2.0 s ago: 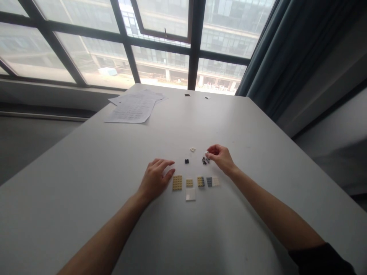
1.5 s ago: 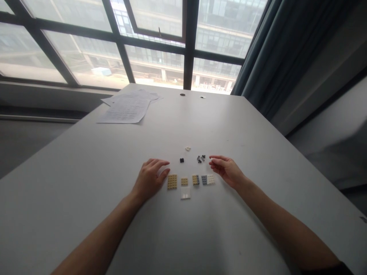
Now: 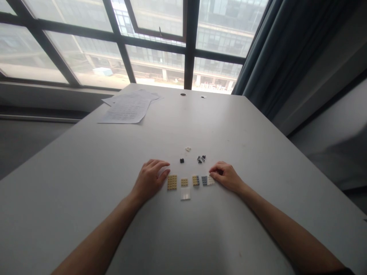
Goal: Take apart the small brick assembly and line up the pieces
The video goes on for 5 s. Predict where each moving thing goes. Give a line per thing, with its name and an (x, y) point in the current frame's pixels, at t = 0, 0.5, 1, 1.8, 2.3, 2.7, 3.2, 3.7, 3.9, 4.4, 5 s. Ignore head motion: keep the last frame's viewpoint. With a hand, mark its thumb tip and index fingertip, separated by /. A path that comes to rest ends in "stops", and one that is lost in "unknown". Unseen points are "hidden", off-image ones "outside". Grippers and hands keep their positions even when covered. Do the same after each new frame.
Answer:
small grey brick: (203, 160) (203, 160) (203, 159) (209, 152) (208, 153) (209, 152) (210, 151) (209, 195) stops
small grey brick: (199, 158) (199, 158) (199, 158) (198, 158) (200, 163) (201, 162) (200, 159) hidden hidden hidden (203, 197)
left hand: (168, 170)/(169, 166) (168, 169)/(169, 167) (168, 170)/(169, 167) (198, 158)/(202, 157) (195, 157)/(196, 159) (203, 167)/(205, 163) (199, 162)/(201, 161) (205, 205)/(204, 203) (203, 204)/(203, 203) (206, 207)/(204, 208) (205, 207)/(202, 202)
right hand: (212, 173)/(210, 174) (212, 168)/(209, 166) (204, 161)/(200, 157) (210, 154)/(209, 151) (209, 155)/(208, 152) (210, 154)/(209, 151) (210, 153)/(210, 150) (211, 198)/(208, 193) stops

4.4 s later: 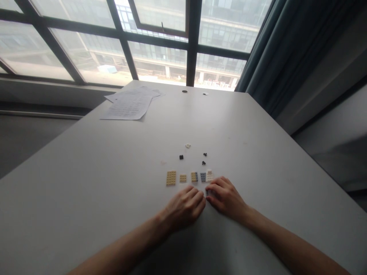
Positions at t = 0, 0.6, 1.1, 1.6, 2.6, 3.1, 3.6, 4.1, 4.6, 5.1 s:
left hand: (203, 202)/(201, 204) (202, 203)/(199, 198) (203, 204)/(201, 194) (205, 201)/(204, 193) (204, 200)/(203, 189) (202, 195)/(201, 187) (178, 157)/(178, 153) (207, 165)/(203, 162) (201, 162)/(201, 163) (199, 159)/(199, 159)
right hand: (208, 197)/(206, 191) (210, 196)/(208, 192) (208, 196)/(206, 191) (207, 192)/(206, 191) (209, 189)/(208, 192) (209, 190)/(208, 190) (219, 177)/(217, 177) (210, 156)/(208, 153) (206, 157)/(206, 158) (205, 156)/(202, 157)

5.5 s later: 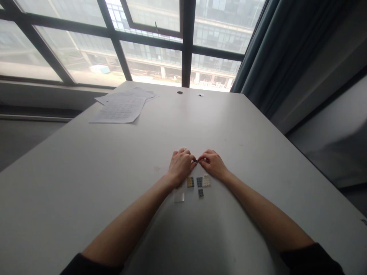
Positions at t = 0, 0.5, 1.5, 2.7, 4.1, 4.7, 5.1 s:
black square brick: (176, 161) (176, 161) (176, 161) (177, 161) (204, 217) stops
small black connector piece: (195, 161) (196, 160) (203, 204) stops
small black connector piece: (197, 160) (198, 161) (205, 204) stops
left hand: (196, 162)/(196, 161) (197, 162)/(197, 161) (203, 205)/(200, 207) (175, 160)/(179, 160) (205, 221)/(200, 225) (198, 211)/(199, 209) (198, 209)/(201, 206)
right hand: (200, 161)/(198, 161) (204, 157)/(202, 156) (206, 157)/(204, 157) (206, 158)/(205, 158) (209, 221)/(202, 219) (212, 212)/(206, 210) (211, 208)/(203, 206)

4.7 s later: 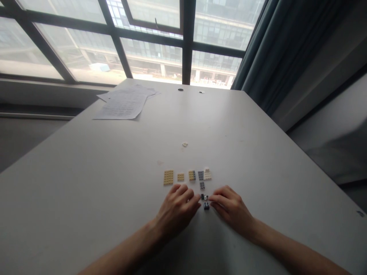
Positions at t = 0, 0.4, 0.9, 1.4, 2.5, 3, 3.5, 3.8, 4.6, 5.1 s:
white ring-shaped piece: (185, 144) (185, 144) (185, 144) (185, 144) (197, 145) (205, 160) stops
left hand: (199, 203)/(200, 201) (199, 201)/(202, 198) (198, 202)/(202, 195) (197, 200)/(198, 197) (151, 163)/(153, 164) (153, 164)/(154, 165) (153, 165)/(155, 165) (153, 165)/(155, 165) (151, 164)/(152, 155) (151, 164)/(153, 157)
right hand: (213, 203)/(207, 201) (212, 200)/(204, 198) (211, 207)/(208, 204) (209, 207)/(205, 203) (199, 147)/(196, 146) (206, 160)/(205, 161) (205, 160)/(204, 162) (208, 158)/(206, 159) (214, 168)/(204, 164) (210, 168)/(202, 164)

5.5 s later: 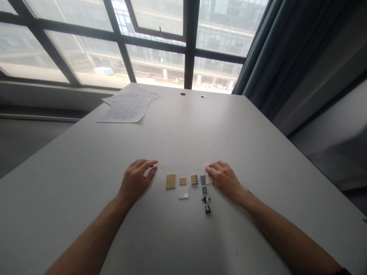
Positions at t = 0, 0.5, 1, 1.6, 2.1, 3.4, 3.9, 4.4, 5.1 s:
grey and white brick plate: (206, 180) (206, 180) (206, 180) (206, 180) (206, 180) (246, 174) stops
small white brick: (209, 174) (209, 174) (209, 174) (209, 174) (209, 174) (209, 174) (209, 174) (220, 170) (248, 168)
white ring-shaped piece: (206, 167) (206, 167) (206, 167) (242, 163) stops
right hand: (210, 173)/(205, 170) (210, 172)/(204, 169) (211, 172)/(204, 169) (249, 168)/(241, 164) (219, 183)/(210, 176) (251, 181)/(242, 177) (218, 175)/(213, 171) (222, 170)/(219, 172) (251, 167)/(248, 169)

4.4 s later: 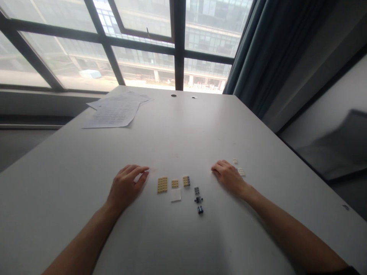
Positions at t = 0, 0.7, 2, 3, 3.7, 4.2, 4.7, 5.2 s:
small tan brick plate: (175, 184) (175, 184) (175, 184) (175, 184) (173, 184) (202, 183) (221, 172) (221, 173)
tan and grey brick plate: (186, 181) (186, 181) (193, 177) (229, 171) stops
small white brick: (212, 170) (239, 166) stops
left hand: (146, 173)/(148, 170) (147, 173)/(148, 171) (162, 199)/(166, 174) (228, 201)/(220, 174) (153, 191)/(151, 168) (155, 193)/(153, 170) (155, 192)/(153, 170) (164, 215)/(167, 182)
right hand: (214, 170)/(212, 172) (242, 165)/(240, 167) (198, 186)/(189, 181) (236, 177)/(227, 174) (167, 206)/(172, 188) (200, 197)/(200, 186) (219, 182)/(218, 174) (212, 196)/(209, 183)

